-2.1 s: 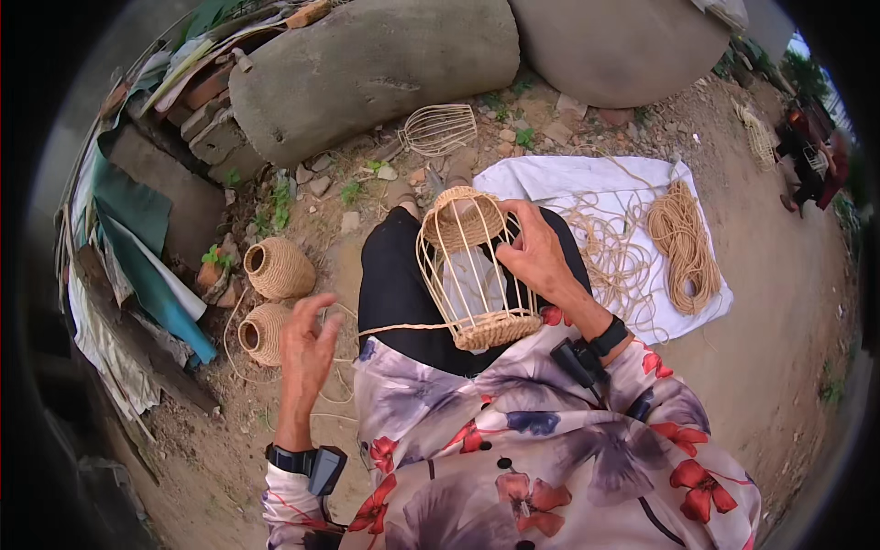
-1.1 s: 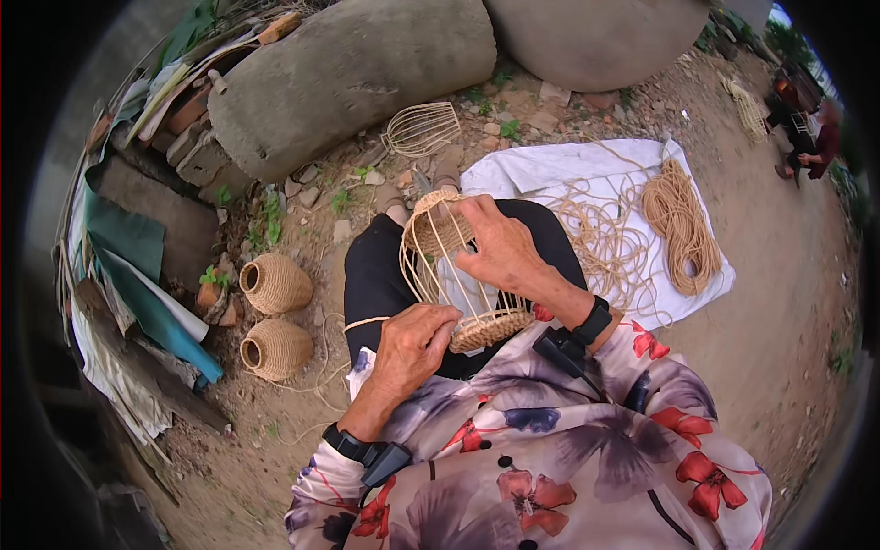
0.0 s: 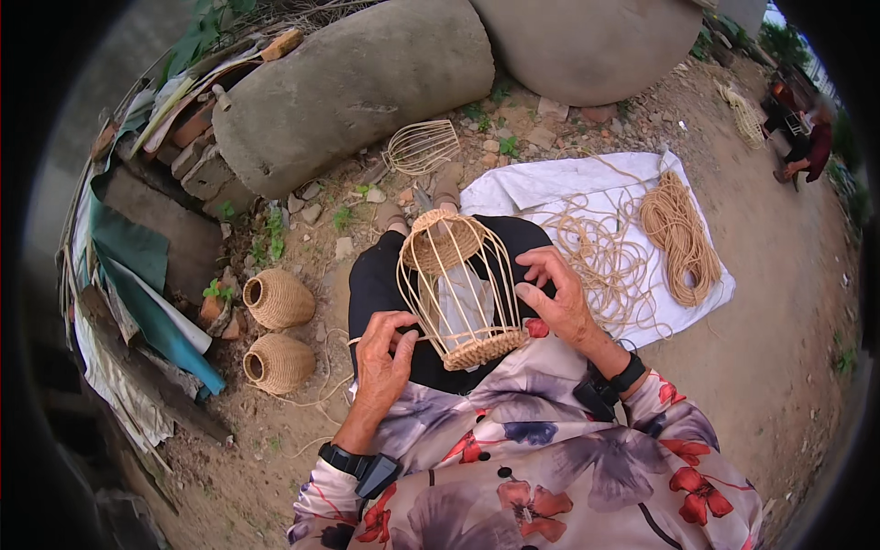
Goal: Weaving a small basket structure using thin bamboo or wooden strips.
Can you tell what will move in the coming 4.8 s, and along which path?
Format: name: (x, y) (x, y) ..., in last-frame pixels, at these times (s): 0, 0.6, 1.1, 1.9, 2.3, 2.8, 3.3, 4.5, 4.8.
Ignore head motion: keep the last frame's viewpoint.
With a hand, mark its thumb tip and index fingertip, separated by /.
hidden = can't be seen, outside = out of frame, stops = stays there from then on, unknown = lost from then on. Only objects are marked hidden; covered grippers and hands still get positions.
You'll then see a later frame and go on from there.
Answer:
tan weaving cord: (355, 341) (358, 338) (413, 343) hidden hidden hidden hidden (398, 341) (398, 341)
tan weaving cord: hidden hidden hidden hidden (564, 262) (645, 224) (475, 303) (541, 292) (466, 277)
left hand: (414, 336)/(413, 320) (424, 345)/(421, 344) (408, 327)/(406, 316) (392, 314)/(387, 330) (412, 313)/(410, 319) (413, 297)/(403, 312) (485, 329)/(489, 295) (188, 326)/(188, 309) (453, 290)/(452, 269)
right hand: (518, 291)/(522, 263) (526, 273)/(525, 267) (534, 269)/(533, 267) (564, 308)/(560, 308) (569, 263)/(564, 259) (660, 228)/(654, 207) (509, 326)/(499, 302) (601, 248)/(594, 254) (493, 270)/(489, 269)

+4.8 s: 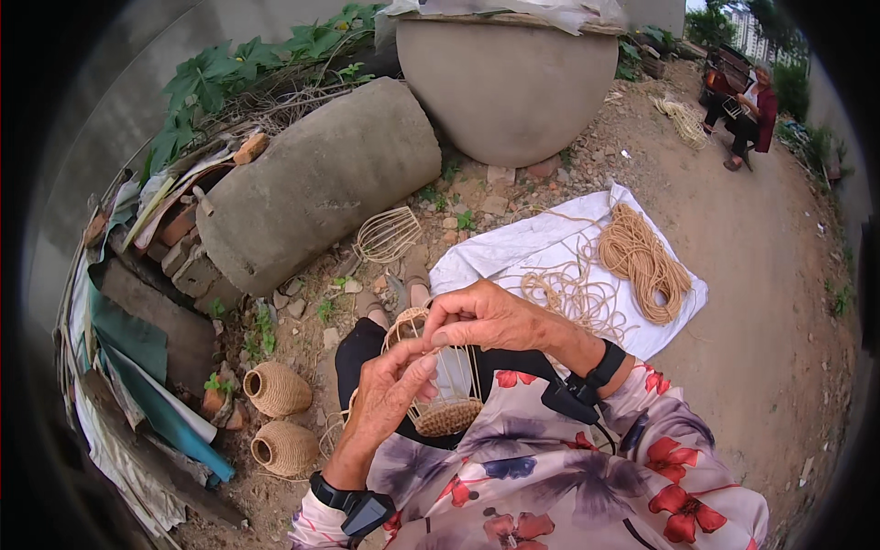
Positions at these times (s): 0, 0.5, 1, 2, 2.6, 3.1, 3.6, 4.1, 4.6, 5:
tan weaving cord: (380, 403) (380, 403) (380, 403) (382, 408) (338, 444) (344, 432) (348, 443) (355, 419) (349, 414) (362, 385)
tan weaving cord: (428, 346) (424, 339) (402, 379) (388, 360) (373, 373) (377, 369) (376, 380) (373, 379) (367, 380) (381, 367)
left hand: (418, 358)/(418, 342) (310, 382)/(320, 391) (375, 394)/(368, 375) (391, 417)/(391, 418) (423, 405)/(419, 405) (432, 387)/(426, 387) (424, 402)/(413, 391) (433, 384)/(429, 384) (428, 380)/(426, 383) (421, 398)/(416, 398)
right hand: (446, 338)/(445, 338) (529, 298)/(530, 301) (429, 357)/(447, 355) (475, 329)/(470, 328) (452, 370)/(448, 368) (449, 375)/(444, 366) (459, 360)/(470, 359) (463, 373)/(455, 365) (445, 364)/(441, 361) (460, 372)/(452, 367)

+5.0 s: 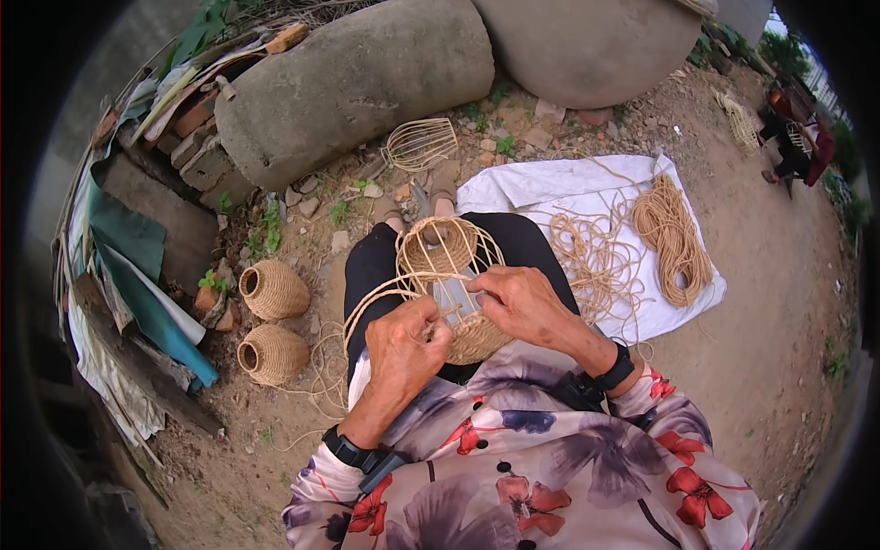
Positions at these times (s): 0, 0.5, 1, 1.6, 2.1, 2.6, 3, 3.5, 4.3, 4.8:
tan weaving cord: (399, 279) (415, 271) (429, 300) (480, 320) (417, 298) (409, 285) (391, 285) (425, 293) (478, 323) (440, 289)
left hand: (438, 322)/(433, 321) (459, 314)/(448, 305) (449, 328)/(440, 311) (460, 322)/(459, 317) (475, 336)/(476, 326) (459, 326)/(460, 316) (464, 325)/(459, 316) (453, 325)/(448, 318) (457, 341)/(444, 319) (441, 340)/(429, 322)
right hand: (488, 300)/(478, 293) (481, 302)/(478, 299) (498, 314)/(505, 316) (493, 324)/(476, 319) (494, 325)/(479, 320) (499, 320)/(486, 312) (489, 325)/(477, 314) (463, 330)/(459, 336) (514, 326)/(510, 320) (480, 323)/(488, 329)

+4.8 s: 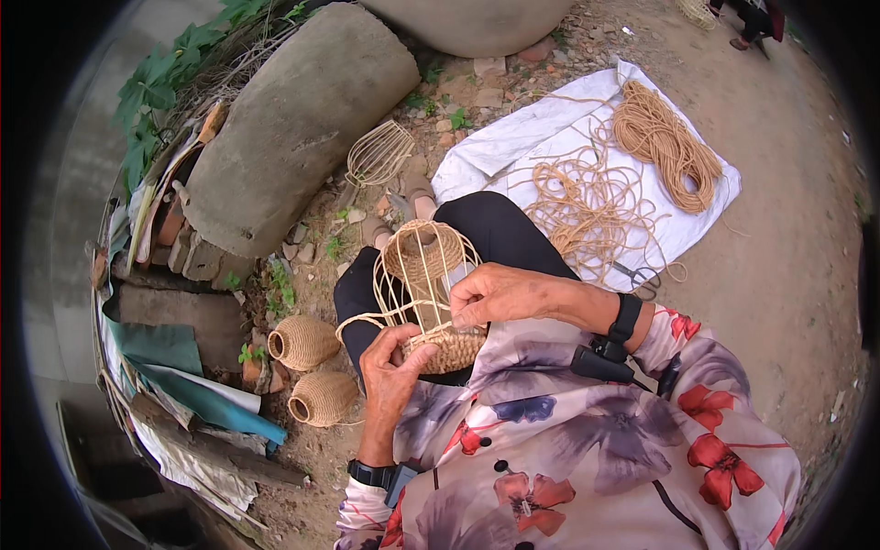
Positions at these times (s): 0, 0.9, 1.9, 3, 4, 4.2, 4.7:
tan weaving cord: (413, 305) (445, 324) (364, 323) (374, 324) (361, 322) (357, 325) (367, 318)
left hand: (434, 350)/(419, 336) (438, 335)/(432, 331) (435, 332)/(432, 324) (458, 352)/(441, 329) (410, 343)/(407, 333) (406, 346)/(398, 342) (423, 348)/(418, 340)
right hand: (456, 326)/(469, 328) (461, 317)/(459, 322) (461, 314)/(454, 310) (483, 323)/(488, 320) (483, 327)/(475, 328) (480, 321)/(465, 319) (421, 300)/(418, 284)

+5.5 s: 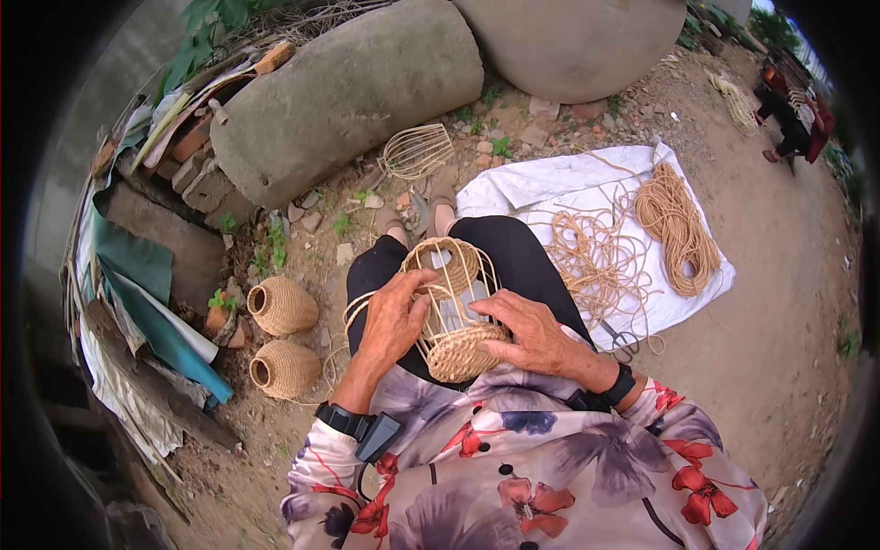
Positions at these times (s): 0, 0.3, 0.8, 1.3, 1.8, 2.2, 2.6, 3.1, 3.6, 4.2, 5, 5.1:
partly woven basket frame: (452, 308) (454, 308) (458, 305) (457, 277) (461, 278) (461, 275) (460, 274) (453, 252) (450, 252) (456, 254) stops
tan weaving cord: (357, 309) (360, 318) (361, 351) (364, 342) (368, 332) (382, 347) (363, 354) (376, 328) (376, 328) (376, 328) (366, 296) (368, 292)
tan weaving cord: (363, 297) (385, 306) (378, 310) (383, 295) (423, 329) (412, 349) (435, 355) (461, 362) (456, 361) (450, 360) (449, 337) (449, 337)
left hand: (427, 299)/(431, 279) (410, 353)/(406, 351) (416, 362)/(417, 356) (400, 322)/(396, 317) (409, 319)/(422, 319) (430, 380)/(429, 394) (437, 351)/(435, 335) (438, 387)/(441, 386) (472, 326)/(477, 300) (413, 345)/(419, 337) (433, 279)/(434, 271) (438, 283)/(439, 275)
right hand: (484, 349)/(474, 307) (490, 340)/(478, 312) (465, 289)/(461, 252) (505, 275)/(513, 245) (505, 271)/(509, 240) (503, 266)/(509, 240) (500, 266)/(506, 242) (498, 251)/(501, 235) (493, 254)/(496, 241) (499, 256)/(500, 245) stops

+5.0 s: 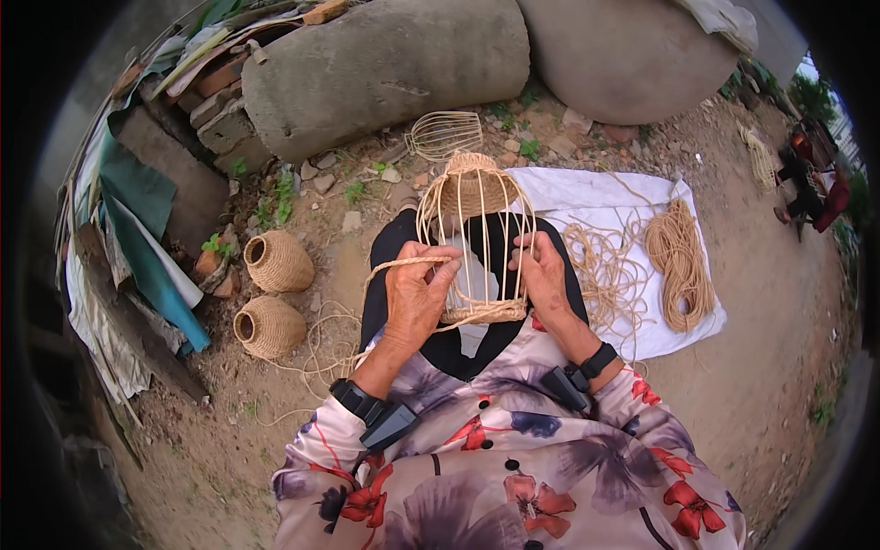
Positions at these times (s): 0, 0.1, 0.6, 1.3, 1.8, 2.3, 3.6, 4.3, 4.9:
partly woven basket frame: (476, 239) (477, 240) (472, 257) (474, 258) (475, 258) (476, 259) (474, 257) (481, 272) (469, 269)
tan weaving cord: (392, 264) (393, 261) (402, 255) (425, 239) (430, 181) (437, 191) (438, 218) (399, 248) (549, 292)
left hand: (454, 262)/(455, 254) (457, 267)/(459, 259) (461, 275)/(478, 259) (430, 319)/(438, 310) (435, 286)/(439, 282) (463, 268)/(460, 263) (428, 321)/(425, 303) (465, 319)/(466, 313) (452, 331)/(454, 324)
right hand: (519, 255)/(519, 248) (519, 255)/(518, 248) (493, 251)/(515, 204) unknown

